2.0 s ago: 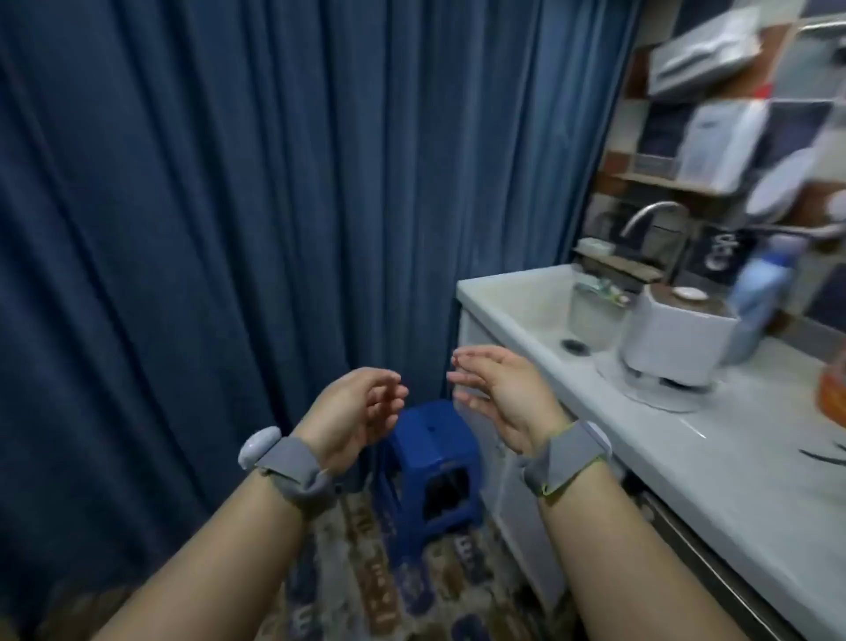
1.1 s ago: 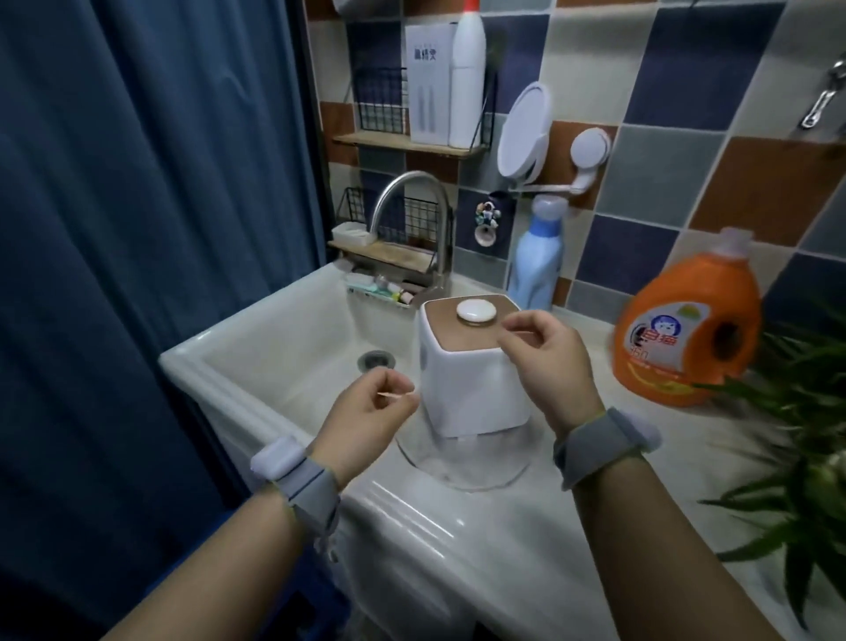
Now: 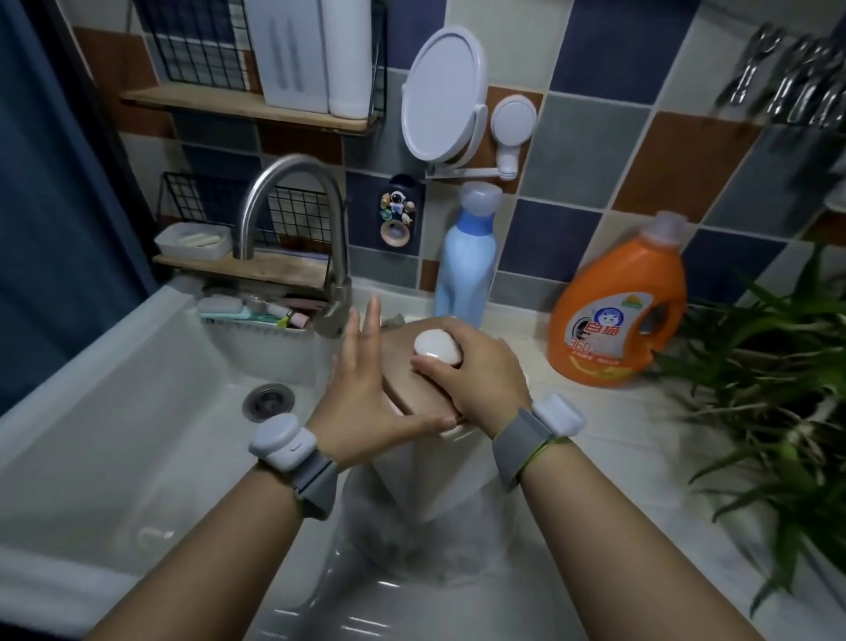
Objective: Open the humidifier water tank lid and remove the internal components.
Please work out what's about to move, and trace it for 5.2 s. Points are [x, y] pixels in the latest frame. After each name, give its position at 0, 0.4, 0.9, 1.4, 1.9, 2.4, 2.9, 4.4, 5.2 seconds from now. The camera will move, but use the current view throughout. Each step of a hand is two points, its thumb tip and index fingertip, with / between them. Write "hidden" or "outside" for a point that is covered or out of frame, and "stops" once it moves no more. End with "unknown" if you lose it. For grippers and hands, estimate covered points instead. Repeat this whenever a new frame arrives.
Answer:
white humidifier water tank: [430, 443] [439, 393] [475, 418] [482, 427] [485, 431] [500, 431] [459, 428] [481, 435] [470, 435]
brown square lid: [426, 366] [581, 295] [578, 409] [560, 425] [563, 427] [616, 442] stops
left hand: [457, 425]/[373, 291] [483, 394]/[446, 297] [520, 391]/[489, 339] [524, 400]/[490, 346] [525, 400]/[492, 345] [525, 398]/[473, 303] [480, 407]/[430, 328] [496, 403]/[455, 362] [491, 419]/[437, 390]
right hand: [414, 351]/[431, 329] [582, 312]/[575, 312] [619, 387]/[559, 382] [582, 418]/[574, 418] [567, 431]/[592, 421] [544, 364]/[535, 344] [437, 359]/[439, 351] [578, 528]/[568, 520] [516, 524]/[509, 526]

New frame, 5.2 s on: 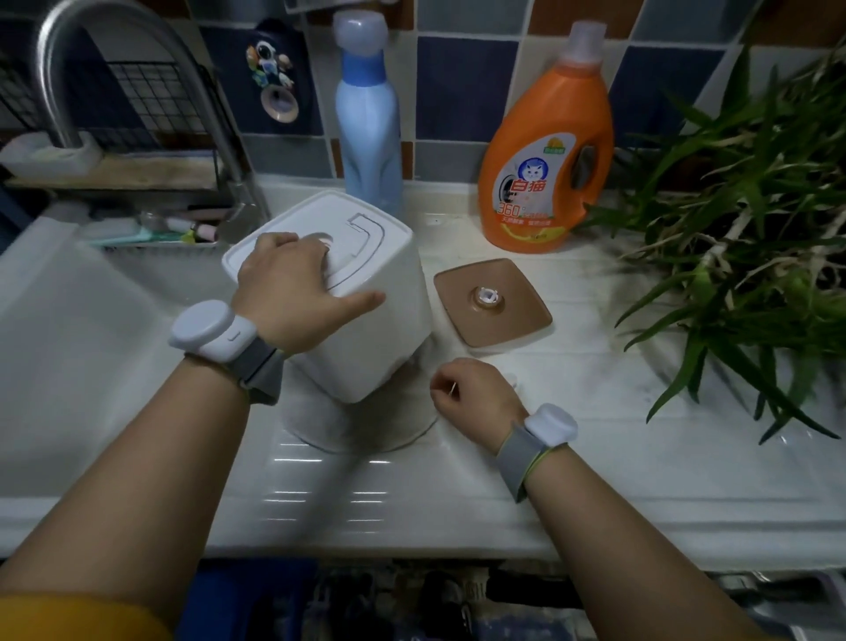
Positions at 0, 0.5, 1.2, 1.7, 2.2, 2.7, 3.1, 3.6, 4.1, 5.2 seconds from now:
white humidifier water tank: [344, 304] [309, 261] [352, 309] [349, 339] [342, 339] [345, 335] [352, 332] [344, 322] [338, 324] [356, 333]
black round screw cap: hidden [378, 173] [378, 173] [378, 173] [286, 250] [288, 251] [287, 256] [315, 187] [491, 302] [483, 420]
left hand: [382, 290]/[331, 273] [222, 269]/[274, 262] [305, 324]/[334, 332] [299, 252]/[281, 236] [340, 299]/[304, 251] [349, 289]/[303, 239] [346, 293]/[303, 240] [335, 280]/[292, 238] [326, 288]/[266, 246] [351, 297]/[319, 255]
right hand: [440, 390]/[436, 394] [448, 242]/[435, 259] [366, 238]/[396, 240] [324, 222]/[358, 220] [274, 238]/[304, 204] [272, 251]/[286, 235] [282, 257]/[276, 240] [315, 184]/[306, 157] [502, 301]/[508, 285] [479, 444]/[498, 406]

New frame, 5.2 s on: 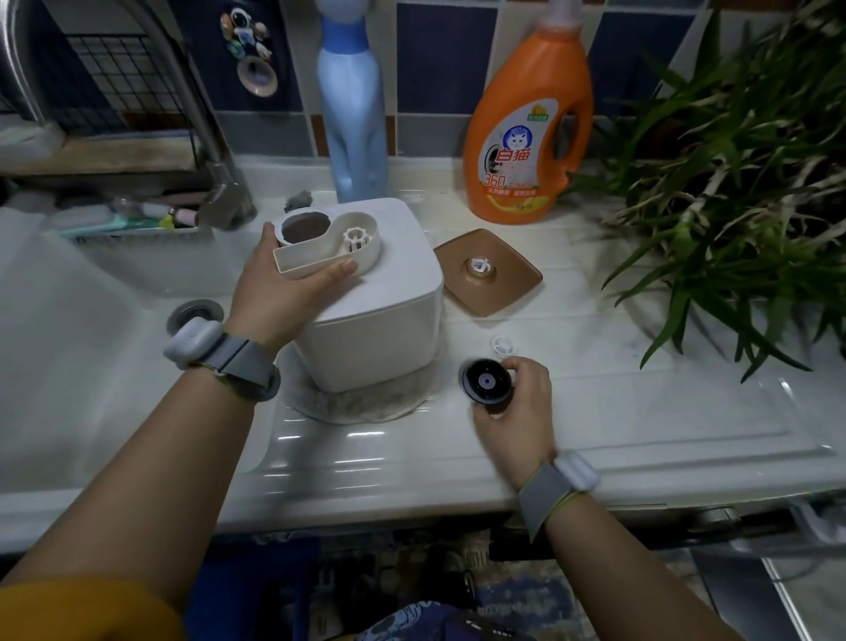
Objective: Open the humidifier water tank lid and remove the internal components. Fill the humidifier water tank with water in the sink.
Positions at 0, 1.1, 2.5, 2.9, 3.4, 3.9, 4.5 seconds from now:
white humidifier water tank: [364, 297] [307, 279] [143, 293] [152, 294] [171, 290] stops
metal faucet handle: [225, 207] [225, 207] [206, 197] [206, 196] [198, 195] [194, 190] [192, 191]
left hand: [358, 260]/[321, 222] [280, 248]/[265, 259] [115, 274]/[110, 297] [123, 276]/[119, 297] [151, 284]/[138, 291] [147, 286]/[137, 303] [145, 284]/[134, 300]
right hand: [483, 405]/[500, 369] [336, 196]/[324, 179] [229, 213]/[221, 185] [229, 218]/[223, 191] [216, 224]/[212, 182] stops

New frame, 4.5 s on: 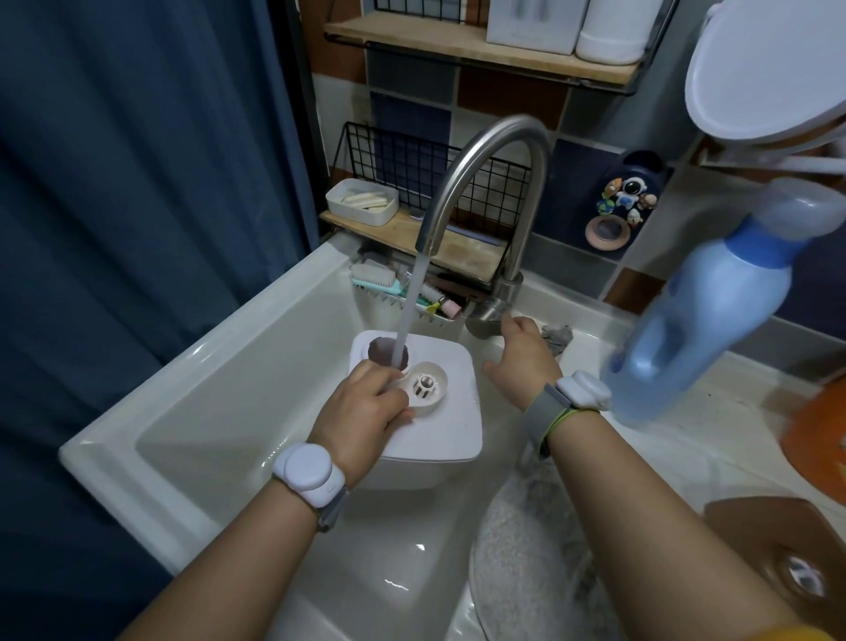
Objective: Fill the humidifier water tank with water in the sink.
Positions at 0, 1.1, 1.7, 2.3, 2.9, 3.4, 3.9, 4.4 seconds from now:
white humidifier water tank: [420, 412] [425, 418] [424, 418] [415, 405] [399, 387] [518, 428] [634, 501] [676, 609]
metal faucet handle: [486, 322] [485, 323] [485, 323] [488, 325] [505, 335] stops
left hand: [411, 404]/[391, 409] [418, 410]/[400, 412] [416, 409]/[399, 412] [404, 392]/[390, 402] [381, 405]/[364, 409] [492, 441]/[469, 436] [614, 500]/[587, 485] [694, 561]/[647, 544]
right hand: [487, 356]/[503, 308] [486, 356]/[488, 332] [480, 360]/[486, 335] [490, 354]/[491, 333] [505, 397]/[504, 380] [618, 529]/[607, 497] [686, 600]/[668, 573] outside

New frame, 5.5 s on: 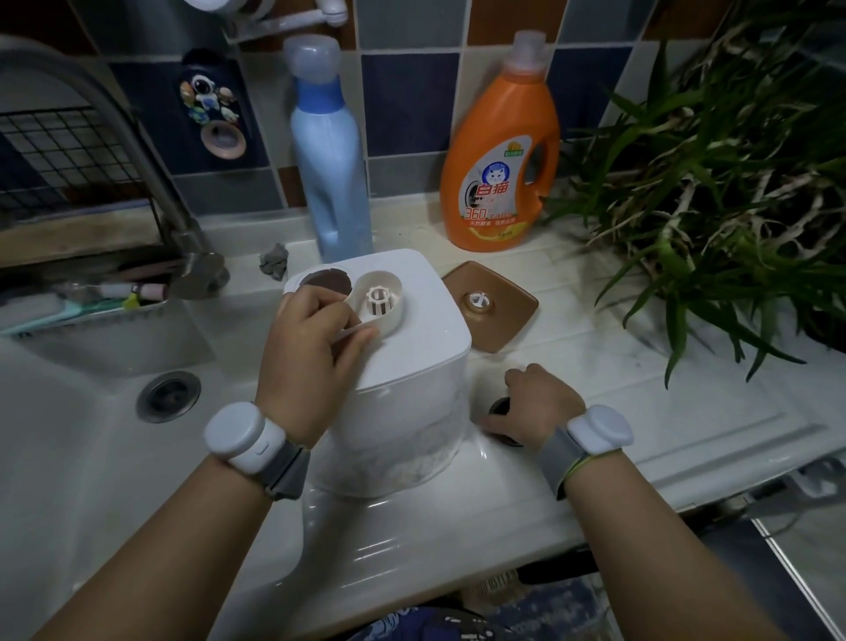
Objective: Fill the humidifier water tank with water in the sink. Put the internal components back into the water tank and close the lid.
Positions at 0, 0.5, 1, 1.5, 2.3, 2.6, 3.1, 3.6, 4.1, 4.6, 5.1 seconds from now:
white humidifier water tank: [386, 363] [392, 377] [384, 367] [380, 366] [383, 363] [379, 365] [380, 363] [381, 362] [379, 363] [369, 355] [361, 355]
black round screw cap: [505, 419] [498, 279] [330, 270] [318, 281] [317, 286] stops
left hand: [366, 328]/[350, 338] [380, 344]/[362, 355] [379, 333]/[311, 286] [372, 340]/[292, 262] [371, 348]/[285, 271] [370, 348]/[284, 272] [370, 348]/[282, 274] [370, 346]/[286, 269] [369, 341]/[284, 273] [366, 333]/[280, 242] [460, 346]/[445, 293]
right hand: [484, 414]/[510, 393] [467, 277]/[503, 263] [320, 264]/[323, 272] [305, 306]/[289, 276] [320, 300]/[301, 274] [319, 295]/[304, 268] [306, 307]/[330, 273] [309, 304]/[287, 285] [299, 300]/[302, 282] [326, 228]/[329, 217] [475, 303]/[478, 302]

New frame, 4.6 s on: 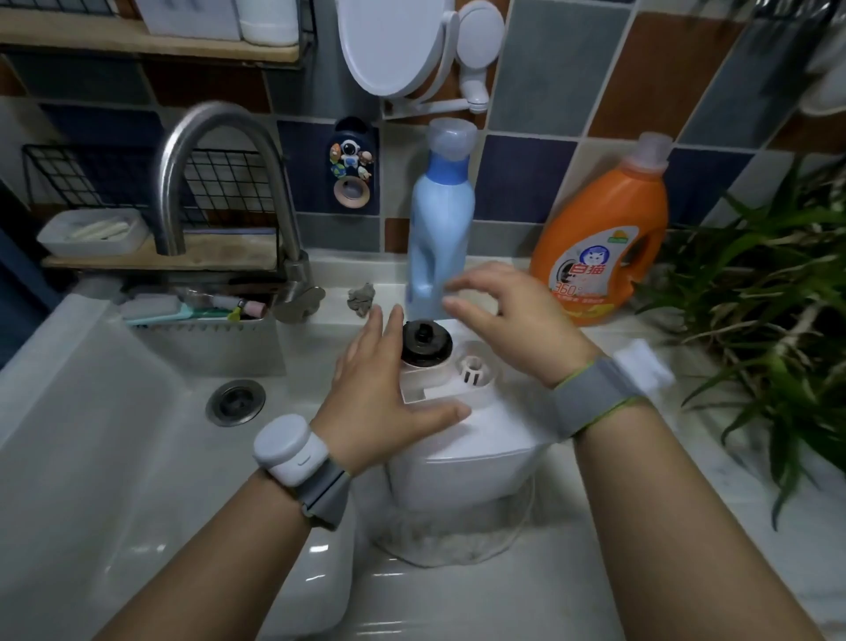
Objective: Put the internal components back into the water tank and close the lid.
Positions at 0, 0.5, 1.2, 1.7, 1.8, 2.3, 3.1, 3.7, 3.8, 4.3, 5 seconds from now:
white humidifier water tank: [465, 426] [454, 421] [509, 429] [466, 356] [445, 359] [423, 350] [404, 359] [471, 430] [473, 430] [474, 415] [480, 422]
left hand: [469, 405]/[403, 298] [556, 437]/[546, 378] [566, 471]/[487, 385] [455, 414]/[376, 356] [424, 418]/[354, 361] [397, 460]/[340, 379] [398, 485]/[382, 429] [392, 349]/[389, 332] [427, 350]/[418, 328] [441, 331]/[441, 327] [447, 330]/[443, 328]
right hand: [450, 296]/[452, 284] [571, 391]/[572, 390] [557, 445]/[551, 443] [529, 423]/[515, 392] [526, 414]/[505, 389] [520, 341]/[513, 328] [436, 270]/[443, 284] [430, 355]/[439, 344] [434, 357]/[433, 348] [524, 318]/[515, 308] [602, 458]/[595, 448]

